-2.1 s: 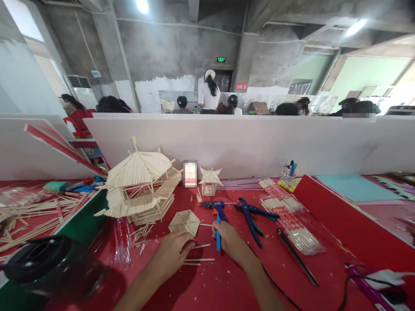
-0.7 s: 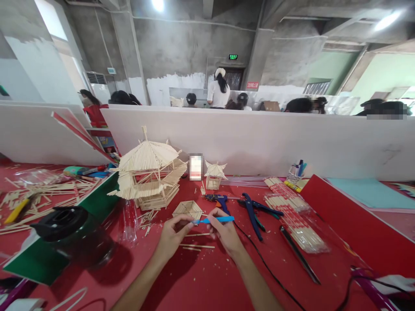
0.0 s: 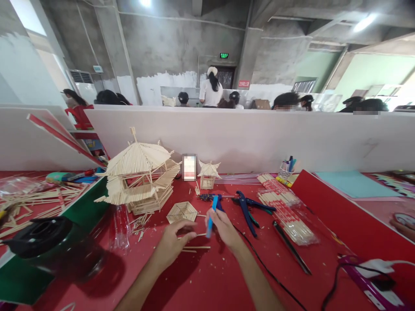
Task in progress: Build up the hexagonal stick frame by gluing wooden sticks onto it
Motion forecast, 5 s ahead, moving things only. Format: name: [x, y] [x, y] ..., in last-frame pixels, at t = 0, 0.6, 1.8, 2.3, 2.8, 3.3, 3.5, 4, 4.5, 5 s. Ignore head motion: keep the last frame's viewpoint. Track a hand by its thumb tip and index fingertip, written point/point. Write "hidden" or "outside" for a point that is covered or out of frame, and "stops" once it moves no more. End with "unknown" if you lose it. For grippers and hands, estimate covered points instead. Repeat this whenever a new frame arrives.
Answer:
blue marker pen: [212, 217] [216, 238] stops
blue-handled cutter: [247, 212] [247, 200] [204, 206] [203, 210] [199, 215] [199, 215] [200, 215] [197, 220] [195, 221] [200, 220]
short wooden stick: [198, 235] [195, 232] [187, 197] [191, 202] [190, 204] [190, 203] [190, 203] [188, 205] [188, 208] [183, 206]
left hand: [194, 232]/[195, 228] [184, 230]/[187, 235] [188, 207]/[194, 196] [188, 212]/[196, 202] [187, 218]/[197, 210] [186, 217]/[196, 210] [183, 219]/[196, 209] [180, 220]/[195, 216] [175, 224]/[193, 217] [179, 218]/[190, 207]
right hand: [209, 210]/[209, 221] [232, 208]/[233, 204] [210, 209]/[204, 205] [207, 213]/[204, 210] [206, 216]/[202, 214] [205, 216]/[201, 214] [205, 216]/[202, 214] [198, 218]/[205, 225] [198, 220]/[203, 229] [203, 219]/[210, 226]

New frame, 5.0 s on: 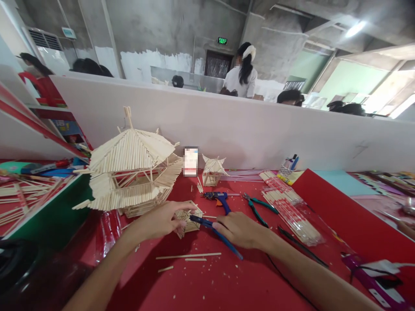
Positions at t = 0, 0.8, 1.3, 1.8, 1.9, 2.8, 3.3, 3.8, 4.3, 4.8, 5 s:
blue-handled cutter: [206, 222] [253, 205] [249, 217] stops
short wooden stick: [194, 210] [193, 221] [192, 228] [192, 230] [193, 229] [191, 233] [191, 233] [193, 232] stops
left hand: [187, 223]/[198, 209] [134, 251]/[149, 231] [192, 228]/[194, 229] [182, 230]/[189, 225] [179, 227]/[186, 224] [177, 230]/[188, 231] [178, 231]/[188, 232] [187, 229]/[187, 231] [186, 229]/[187, 231] [182, 230]/[186, 230] [181, 229]/[185, 229]
right hand: [215, 224]/[220, 230] [231, 214]/[232, 202] [197, 229]/[192, 231] [200, 229]/[197, 232] [202, 229]/[199, 231] [200, 229]/[197, 235] [199, 230]/[196, 237] [199, 230]/[198, 232] [204, 230]/[198, 228] stops

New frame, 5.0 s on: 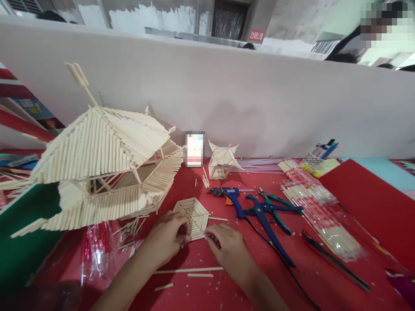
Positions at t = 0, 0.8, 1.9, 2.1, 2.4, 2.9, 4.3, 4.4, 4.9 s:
blue hot glue gun: [230, 194] [230, 194] [230, 194] [230, 194] [230, 194] [230, 194] [225, 191] [224, 196] [223, 232]
short wooden stick: [197, 238] [197, 238] [195, 238] [196, 238] [197, 238] [200, 236] [185, 219] stops
left hand: [182, 236]/[186, 237] [179, 239]/[185, 238] [179, 237]/[184, 235] [185, 237]/[185, 235] [183, 237]/[187, 236] [187, 239]/[196, 240] [181, 224]/[182, 222] [181, 221]/[183, 221] [181, 220]/[181, 219]
right hand: [208, 236]/[204, 237] [208, 237]/[204, 238] [209, 236]/[202, 237] [208, 235]/[202, 236] [211, 236]/[205, 240] [209, 236]/[204, 242] [226, 202]/[230, 195] [228, 211]/[231, 200] [230, 259]/[225, 246]

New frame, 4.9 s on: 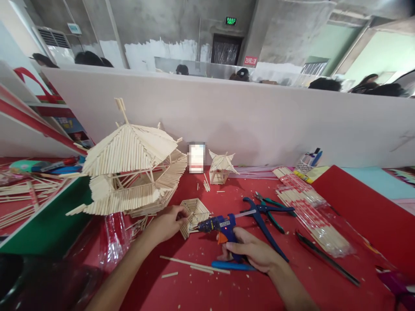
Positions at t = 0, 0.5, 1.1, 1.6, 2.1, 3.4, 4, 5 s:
hexagonal stick frame: [194, 216] [195, 218] [194, 218] [194, 217] [202, 216] [213, 207] [218, 210] [214, 206]
blue hot glue gun: [222, 225] [217, 247] [223, 240] [230, 219] [230, 218] [240, 220] stops
short wooden stick: [186, 218] hidden hidden hidden hidden [184, 202] [188, 204] [184, 200]
long wooden stick: [195, 265] [198, 274] stops
short wooden stick offcut: [202, 270] [201, 279] stops
left hand: [186, 219]/[186, 218] [188, 222]/[188, 221] [185, 215]/[188, 214] [187, 219]/[181, 206] [191, 210]/[185, 200] [201, 207]/[185, 213] [205, 211]/[188, 215] [203, 207]/[186, 212]
right hand: [228, 246]/[224, 239] [212, 255]/[222, 253] [217, 246]/[220, 243] [238, 224]/[230, 215] [239, 224]/[232, 211] [215, 233]/[221, 233] [217, 244]/[224, 239] [217, 233]/[221, 231]

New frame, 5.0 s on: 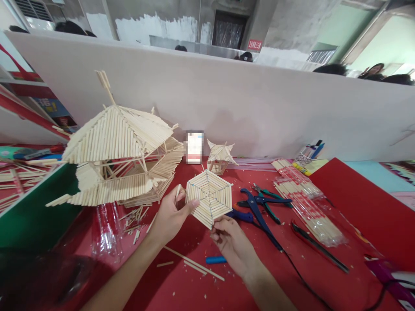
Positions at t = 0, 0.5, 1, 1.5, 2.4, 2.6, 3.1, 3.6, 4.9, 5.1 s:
right hand: [213, 225]/[217, 222] [210, 218]/[214, 223] [210, 221]/[211, 223] [208, 218]/[209, 223] [209, 215]/[210, 224] [209, 216]/[209, 223] [208, 221]/[211, 225] [208, 222]/[210, 225] [206, 228]/[208, 228] [205, 229]/[208, 229]

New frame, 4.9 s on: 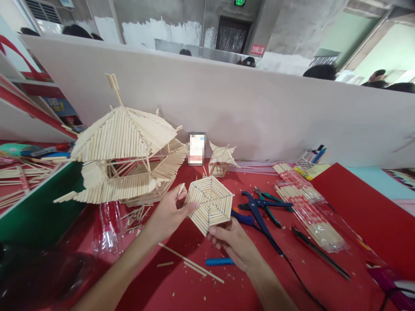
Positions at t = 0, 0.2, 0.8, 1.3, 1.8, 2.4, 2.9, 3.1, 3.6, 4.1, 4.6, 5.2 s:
hexagonal stick frame: [210, 204] [210, 205] [211, 207] [208, 205] [210, 207] [210, 207] [209, 204] [206, 202] [192, 209] [190, 211] stops
short wooden stick: [181, 190] [181, 190] [183, 192] [180, 190] [180, 191] [182, 191] [178, 189] [176, 189] [177, 193] [187, 203] [200, 217] [192, 218]
left hand: [198, 199]/[182, 202] [198, 201]/[181, 202] [198, 203]/[182, 204] [197, 199]/[181, 201] [197, 201]/[180, 201] [197, 202]/[180, 203] [196, 201]/[181, 202] [195, 199]/[184, 200] [183, 204]/[182, 195] [183, 204]/[181, 204] [194, 222]/[197, 224] [182, 220]/[189, 222]
right hand: [207, 229]/[209, 229] [206, 230]/[209, 230] [206, 233]/[212, 232] [205, 229]/[208, 231] [204, 235]/[209, 232] [209, 236]/[213, 234] [207, 236]/[210, 232] [205, 232]/[206, 231] [200, 234]/[205, 250] [202, 232]/[196, 225] [205, 215]/[203, 217] [198, 219]/[194, 223]

